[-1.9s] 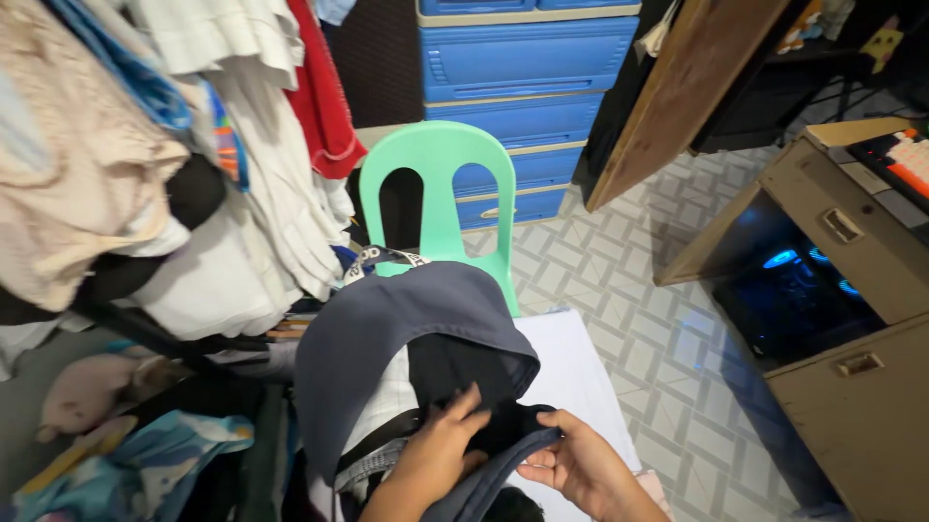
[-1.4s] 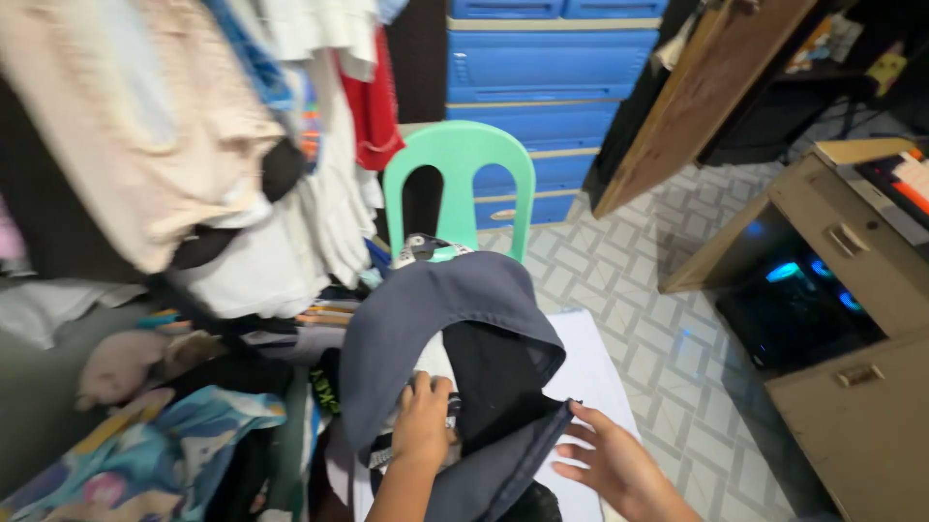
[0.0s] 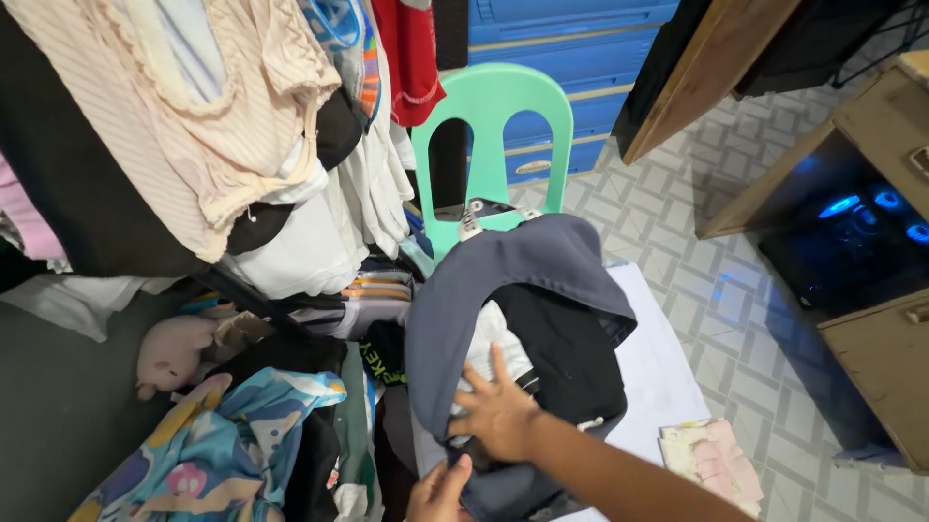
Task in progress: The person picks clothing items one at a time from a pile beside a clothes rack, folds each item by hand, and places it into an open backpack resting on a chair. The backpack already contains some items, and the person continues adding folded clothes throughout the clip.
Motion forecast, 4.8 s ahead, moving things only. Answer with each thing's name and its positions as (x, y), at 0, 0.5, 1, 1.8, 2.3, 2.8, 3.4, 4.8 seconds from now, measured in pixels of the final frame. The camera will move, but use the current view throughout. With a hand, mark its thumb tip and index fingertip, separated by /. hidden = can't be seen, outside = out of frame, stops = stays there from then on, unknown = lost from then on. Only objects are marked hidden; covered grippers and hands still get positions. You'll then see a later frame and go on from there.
navy Adidas backpack: (518, 365) (514, 365) (515, 354) (525, 334) (537, 332) stops
light blue patterned garment: (218, 452) (218, 452) (218, 452) (218, 452) (218, 452) (232, 487) outside (211, 464)
left hand: (470, 462)/(482, 460) (492, 453)/(502, 452) (462, 455)/(480, 464) (420, 411)/(437, 417) (392, 454)/(395, 456) outside/(220, 491) outside (183, 515)/(133, 471)
right hand: (480, 449)/(449, 432) (465, 388)/(467, 332) (619, 360)/(649, 367) (622, 324)/(614, 344) (661, 351)/(636, 346) (623, 443)/(615, 438) (494, 474)/(489, 475) (422, 503)/(401, 468)

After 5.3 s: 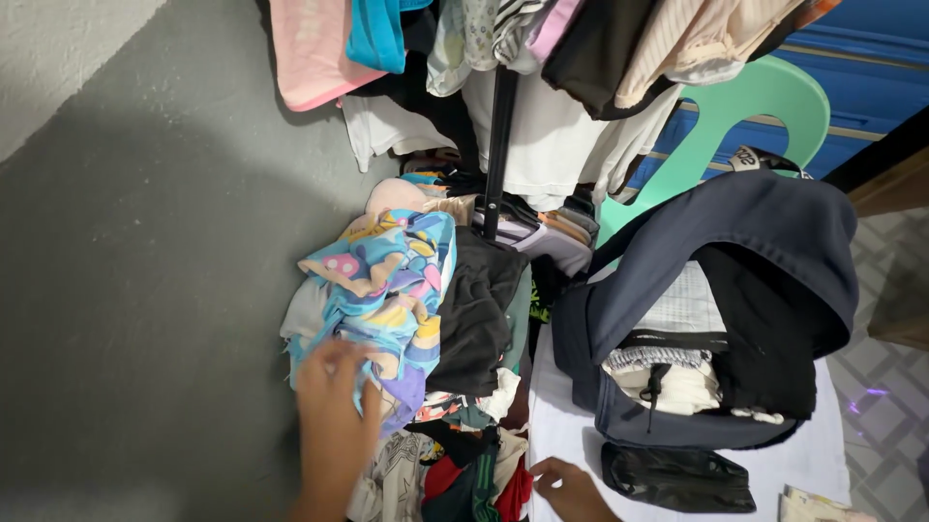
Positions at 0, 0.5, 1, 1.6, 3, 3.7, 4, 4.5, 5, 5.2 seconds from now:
dark green Jockey briefs: (464, 481) (449, 494) (447, 498) outside outside outside outside outside outside outside
left hand: (372, 386)/(368, 351) outside/(402, 505) outside/(429, 495) (616, 505)/(609, 472) (475, 396)/(461, 388) (478, 338)/(492, 334) (500, 327)/(510, 316) (583, 401)/(585, 359) (580, 388)/(586, 325) (618, 311)/(611, 294)
right hand: (541, 486)/(538, 478) (451, 500)/(470, 474) (433, 513)/(429, 496) outside outside outside outside outside outside outside

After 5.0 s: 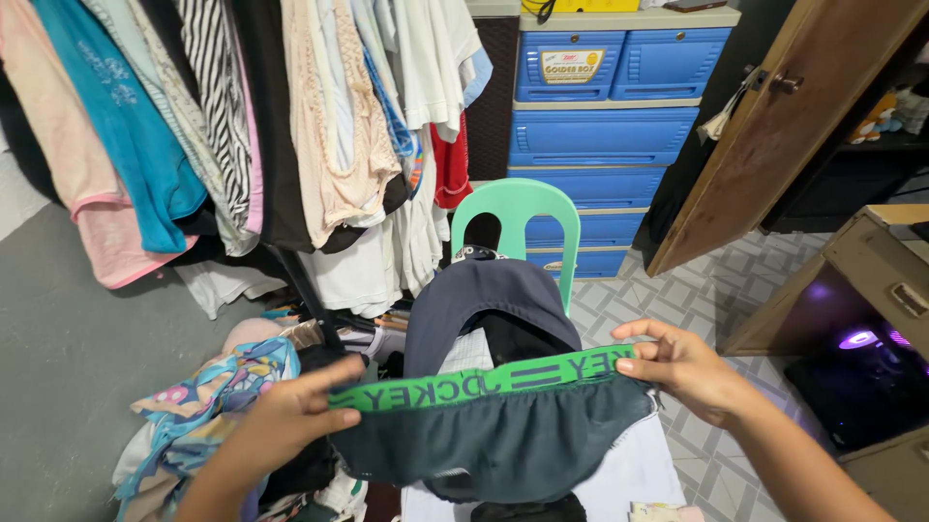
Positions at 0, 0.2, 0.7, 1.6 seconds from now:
dark green Jockey briefs: (491, 431) (492, 381) (495, 397) (496, 393)
left hand: (355, 412)/(361, 371) (374, 354)/(376, 346) (395, 423)/(402, 417) (411, 413)/(401, 411)
right hand: (621, 364)/(613, 341) (618, 321)/(610, 300) (595, 406)/(584, 398) (588, 388)/(585, 384)

